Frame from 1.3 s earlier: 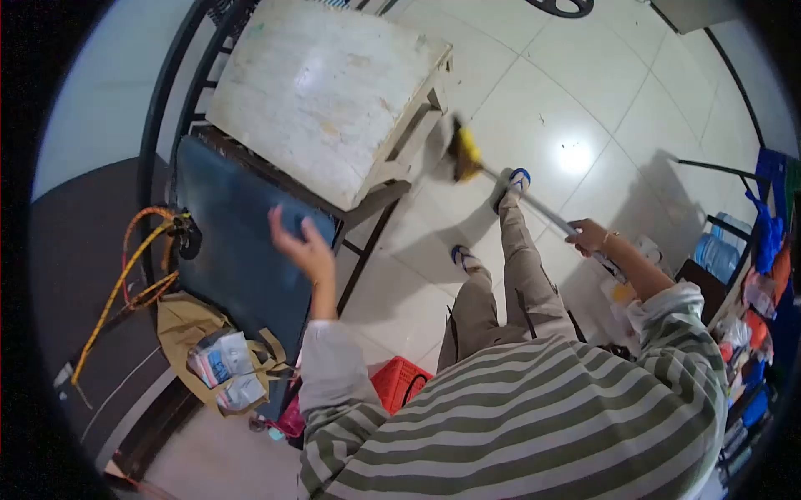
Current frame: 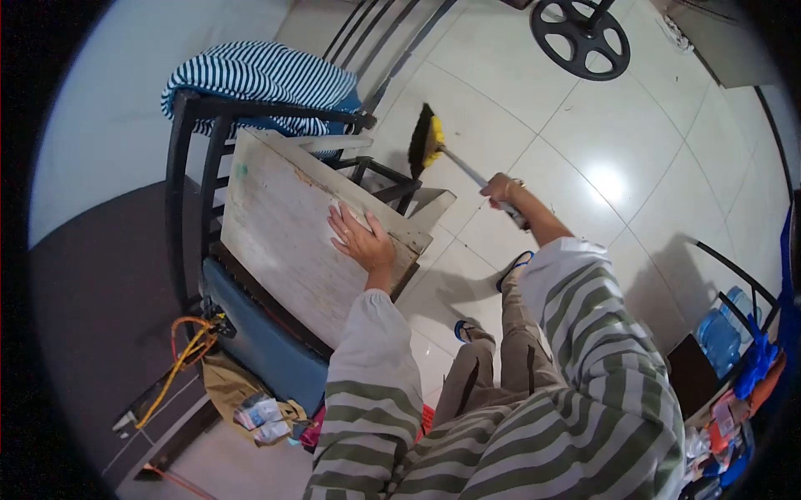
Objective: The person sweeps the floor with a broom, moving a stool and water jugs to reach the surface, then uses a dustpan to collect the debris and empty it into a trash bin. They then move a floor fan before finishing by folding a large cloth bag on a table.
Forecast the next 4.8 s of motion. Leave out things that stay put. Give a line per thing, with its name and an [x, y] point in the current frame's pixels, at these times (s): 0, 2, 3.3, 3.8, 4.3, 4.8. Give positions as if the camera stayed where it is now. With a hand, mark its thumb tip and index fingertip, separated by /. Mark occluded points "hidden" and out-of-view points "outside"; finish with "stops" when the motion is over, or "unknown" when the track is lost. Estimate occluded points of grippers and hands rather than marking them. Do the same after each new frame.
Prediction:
yellow broom with silver handle: [458, 162] [526, 378] [621, 409] [626, 407] [671, 384] [711, 342]
left hand: [369, 212]/[342, 204] [355, 202]/[332, 196] [615, 333]/[615, 322] [595, 343]/[591, 332] [607, 336]/[606, 308] [638, 320]/[637, 298]
right hand: [481, 196]/[489, 199] [503, 390]/[503, 390] [591, 434]/[588, 434] [618, 408]/[614, 411] [652, 402]/[648, 404] [689, 371]/[690, 373]

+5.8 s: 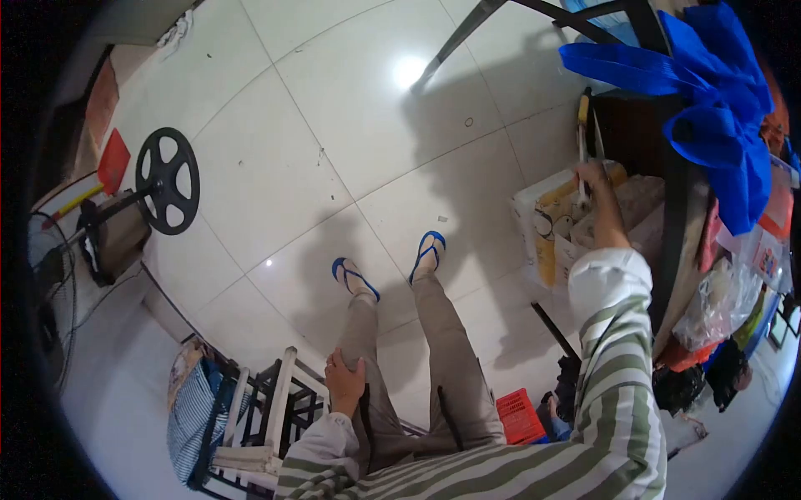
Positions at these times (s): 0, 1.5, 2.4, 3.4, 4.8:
yellow broom with silver handle: [583, 140] [426, 288] [295, 363] hidden hidden
left hand: [361, 361]/[338, 349] [312, 398]/[321, 390] [259, 406]/[269, 396] [124, 148]/[141, 155] unknown
right hand: [575, 175]/[578, 182] [464, 380]/[471, 348] [328, 415]/[333, 416] unknown

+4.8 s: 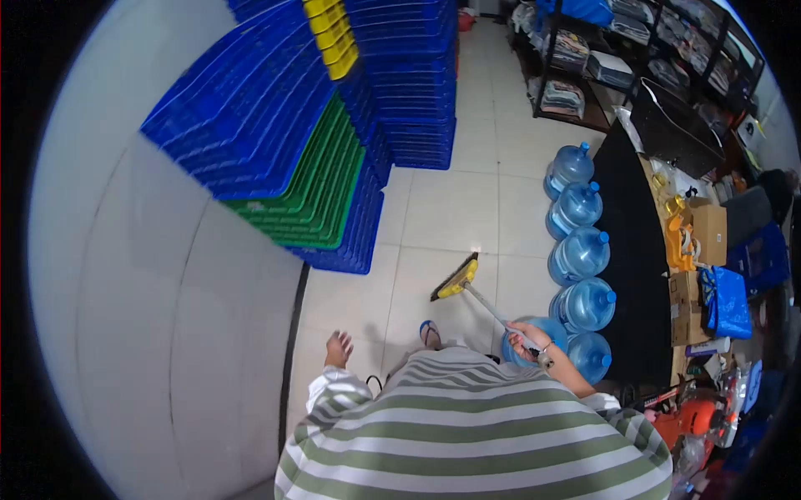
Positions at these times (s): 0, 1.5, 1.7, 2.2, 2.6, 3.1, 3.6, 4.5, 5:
yellow broom with silver handle: [483, 301] [519, 29] [510, 15] [504, 6] outside outside [493, 5] stops
left hand: [339, 332]/[343, 331] [484, 44]/[484, 48] [467, 43]/[469, 46] [475, 9]/[476, 12] [465, 12]/[467, 14] [466, 8]/[467, 10] [463, 9]/[465, 11] [467, 6]/[467, 9] outside/[477, 0]
right hand: [512, 321]/[518, 331] [532, 33]/[531, 35] [520, 18]/[521, 20] [510, 6]/[510, 9] outside outside [494, 3]/[493, 4] stops

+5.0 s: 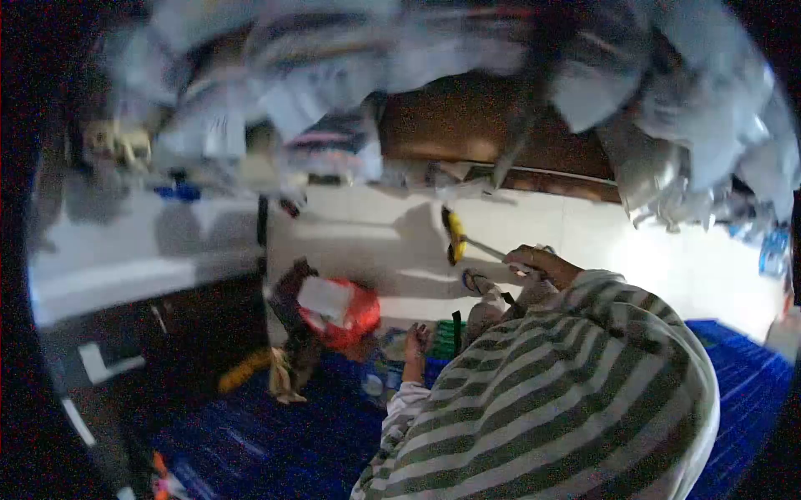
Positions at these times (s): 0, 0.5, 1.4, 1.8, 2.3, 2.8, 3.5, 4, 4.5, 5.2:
yellow broom with silver handle: [482, 247] [637, 254] [654, 296] [697, 325] [718, 328] [744, 309] [753, 300] [739, 315] [763, 294] [756, 254]
left hand: [415, 329]/[417, 322] [510, 288]/[505, 287] [649, 249]/[641, 243] [687, 257]/[681, 253] [736, 264]/[732, 263] [726, 270]/[720, 267] [735, 280]/[730, 277] [743, 267]/[739, 265] [748, 259]/[743, 259] [758, 274]/[754, 274]
right hand: [509, 256]/[509, 261] [640, 273]/[637, 277] [648, 310]/[647, 310] [684, 349]/[682, 348] [714, 342]/[712, 341] [742, 327]/[739, 330] [749, 307]/[747, 308] [737, 329]/[734, 331] [761, 307]/[759, 308] [753, 269]/[752, 270]

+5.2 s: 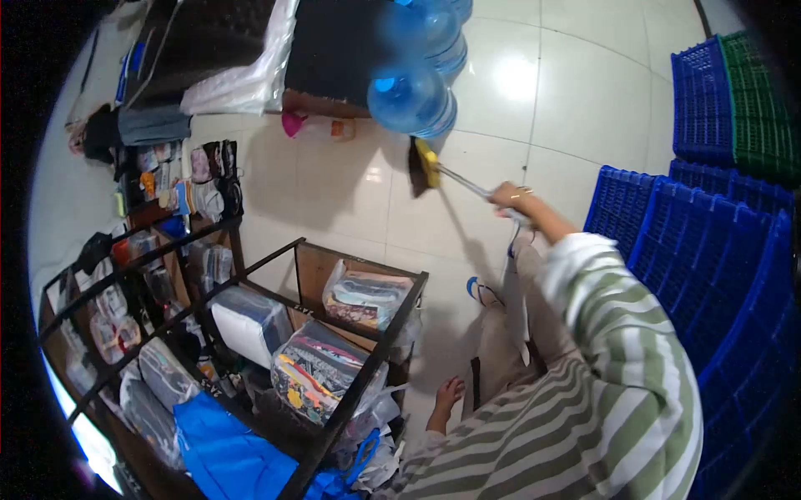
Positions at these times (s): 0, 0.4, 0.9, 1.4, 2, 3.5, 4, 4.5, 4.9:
yellow broom with silver handle: [457, 179] [589, 97] [614, 146] outside outside outside outside [715, 59] hidden
left hand: [453, 379]/[455, 376] [460, 310]/[460, 304] [445, 254]/[447, 250] [404, 115]/[408, 118] outside/[451, 8] outside outside unknown
right hand: [491, 207]/[496, 205] [613, 142]/[612, 142] [642, 169]/[639, 165] [591, 17]/[590, 21] outside outside outside [697, 43]/[699, 45] unknown

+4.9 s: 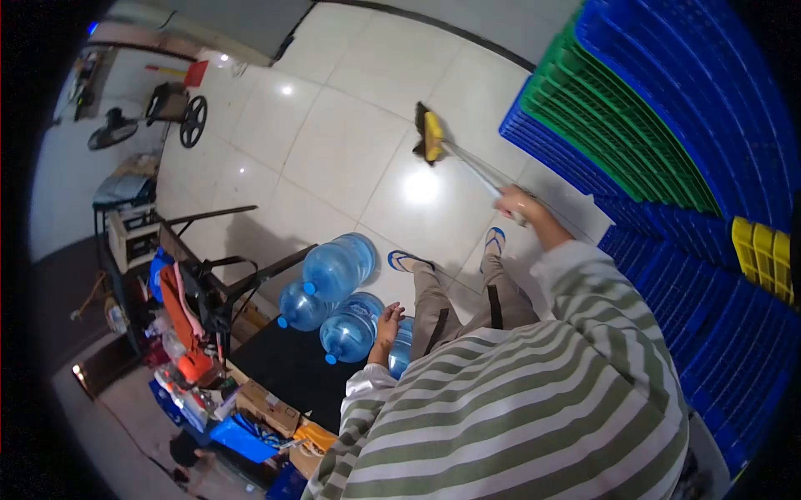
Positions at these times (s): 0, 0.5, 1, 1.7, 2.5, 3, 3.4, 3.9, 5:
yellow broom with silver handle: [463, 160] [397, 242] [318, 204] [296, 117] [450, 21] outside outside [271, 22] outside
left hand: [397, 309]/[398, 304] [306, 316]/[311, 315] [294, 316]/[299, 313] [273, 210]/[281, 211] [273, 61]/[277, 65] [276, 50]/[280, 56] [258, 92]/[264, 98] [214, 111]/[220, 114] [204, 77]/[210, 82]
right hand: [498, 209]/[498, 209] [401, 253]/[402, 257] [350, 241]/[355, 242] [314, 137]/[318, 137] [442, 35]/[445, 36] outside [368, 1]/[372, 2] [286, 23]/[293, 23] outside

